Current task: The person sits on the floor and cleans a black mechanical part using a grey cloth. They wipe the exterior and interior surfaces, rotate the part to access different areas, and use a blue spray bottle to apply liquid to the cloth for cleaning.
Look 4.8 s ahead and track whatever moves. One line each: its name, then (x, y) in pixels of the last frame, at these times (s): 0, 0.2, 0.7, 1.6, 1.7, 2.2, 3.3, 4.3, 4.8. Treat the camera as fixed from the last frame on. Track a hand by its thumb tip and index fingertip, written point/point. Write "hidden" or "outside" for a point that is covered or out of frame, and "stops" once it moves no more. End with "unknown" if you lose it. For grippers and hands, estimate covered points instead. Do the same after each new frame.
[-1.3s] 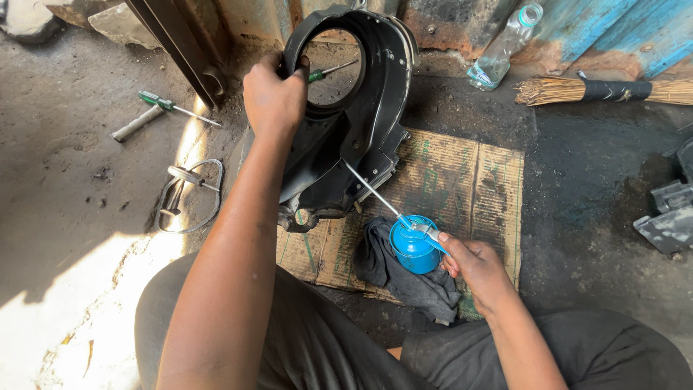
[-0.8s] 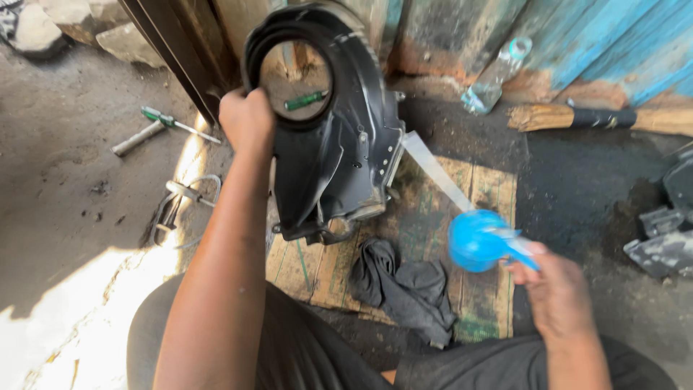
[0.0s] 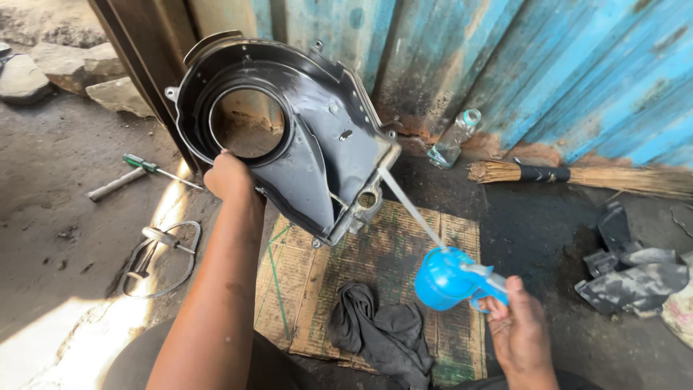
black metal engine cover: (301, 139) (300, 142) (304, 147) (311, 133) (315, 133) (297, 197) (316, 206) (323, 200) (322, 200)
blue oil can with long spout: (447, 278) (436, 272) (432, 268) (433, 259) (433, 262) (438, 268) (430, 272) stops
grey cloth: (381, 331) (381, 331) (381, 331) (381, 331) (381, 331) (381, 331) (405, 329) (386, 322) (388, 331)
left hand: (226, 152)/(236, 158) (232, 158)/(240, 160) (236, 160)/(245, 163) (231, 130)/(242, 131) (231, 126)/(240, 125) (251, 155)/(239, 154) (279, 155)/(266, 158) (284, 146)/(272, 148) (285, 148)/(270, 149)
right hand: (518, 281)/(504, 303) (507, 275)/(491, 300) (493, 271)/(481, 300) (472, 259)/(465, 277) (472, 265)/(463, 277) (478, 275)/(486, 277) (432, 293)/(423, 288) (415, 300)/(425, 293) (409, 337)/(408, 332)

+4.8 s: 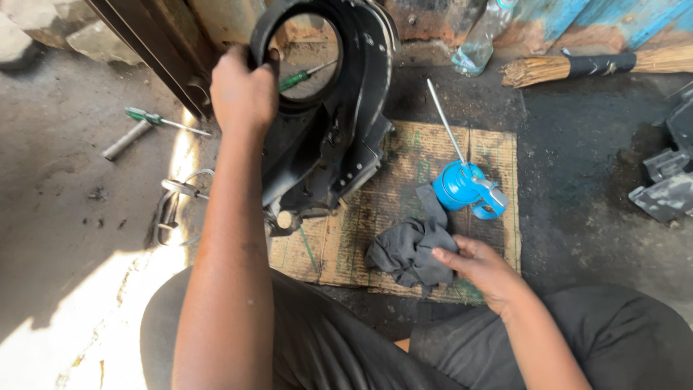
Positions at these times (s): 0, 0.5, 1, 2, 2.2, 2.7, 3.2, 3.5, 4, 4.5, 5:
black metal engine cover: (327, 114) (324, 117) (339, 145) (365, 156) (364, 158) (369, 160) (366, 164) (365, 163) (369, 157) (370, 158) (378, 161)
grey cloth: (412, 249) (414, 246) (406, 255) (413, 243) (375, 255) (381, 266) (374, 264) (376, 264) (400, 251) (368, 277) (378, 264)
left hand: (272, 50)/(256, 55) (273, 52)/(255, 57) (304, 80)/(283, 91) (327, 105)/(318, 93) (327, 103)/(317, 91) (331, 106)/(324, 95) (333, 100)/(325, 87) (335, 99)/(326, 83) (336, 101)/(332, 91) (338, 102)/(335, 92) (348, 108)/(333, 76)
right hand: (434, 253)/(432, 247) (451, 240)/(439, 233) (430, 210)/(426, 201) (372, 239)/(346, 214) (389, 245)/(368, 221) (396, 254)/(380, 227) (388, 248)/(378, 229) (389, 247)/(379, 231) (348, 261)/(324, 241) (375, 248)/(368, 224) (379, 239)/(376, 225)

